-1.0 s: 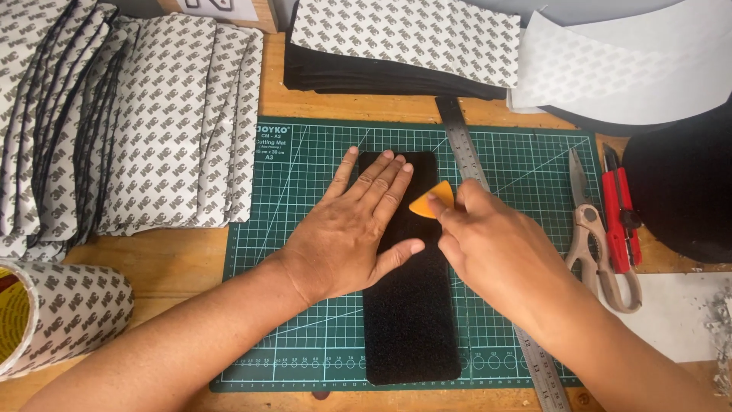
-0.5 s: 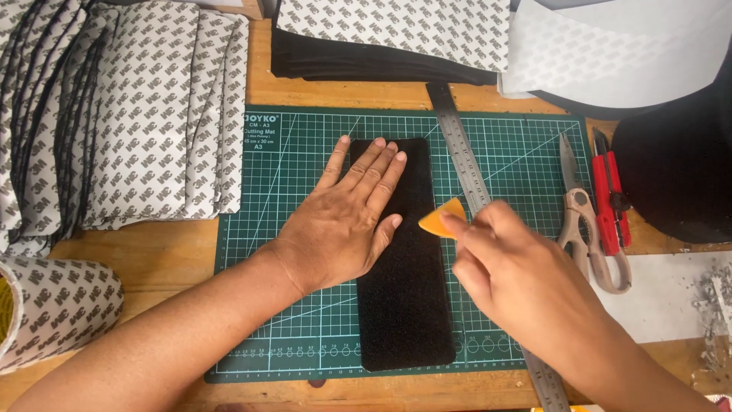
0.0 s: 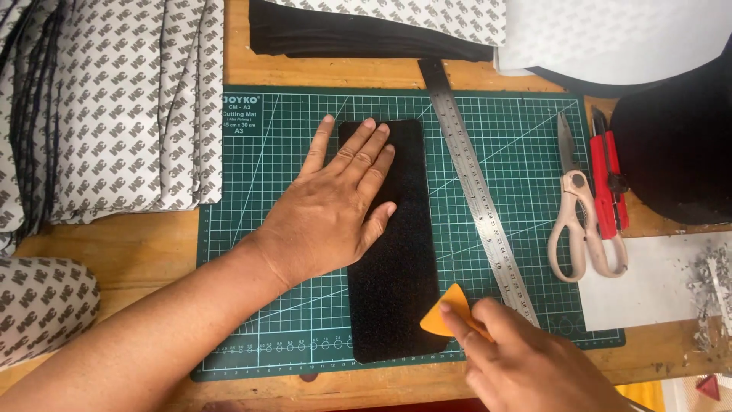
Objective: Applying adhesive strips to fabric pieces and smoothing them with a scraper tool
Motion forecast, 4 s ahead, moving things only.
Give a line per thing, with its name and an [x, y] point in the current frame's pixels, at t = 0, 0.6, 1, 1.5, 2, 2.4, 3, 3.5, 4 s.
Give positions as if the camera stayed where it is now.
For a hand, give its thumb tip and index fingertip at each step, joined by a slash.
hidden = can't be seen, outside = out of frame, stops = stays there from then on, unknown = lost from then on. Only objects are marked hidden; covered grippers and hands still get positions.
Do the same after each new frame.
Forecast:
black rectangular fabric piece: [392, 244] [347, 258] [337, 248] [319, 220] [385, 217] [388, 227] [395, 228] [400, 228] [419, 238]
orange plastic scraper: [451, 315] [444, 193] [413, 155] [481, 194] [456, 219] [428, 224] [535, 205] [590, 223] [590, 223]
left hand: [395, 207]/[392, 146] [361, 245]/[396, 210] [365, 251]/[399, 210] [377, 247]/[403, 226] [394, 300]/[417, 296] [406, 284]/[375, 188] [403, 281]/[384, 185] [369, 158]/[335, 93] [375, 135]/[365, 60]
right hand: [476, 367]/[446, 306] [460, 230]/[440, 186] [423, 188]/[409, 152] [510, 238]/[481, 190] [479, 258]/[458, 219] [443, 264]/[422, 219] [542, 234]/[543, 199] [452, 164]/[452, 131] [445, 205]/[468, 139]

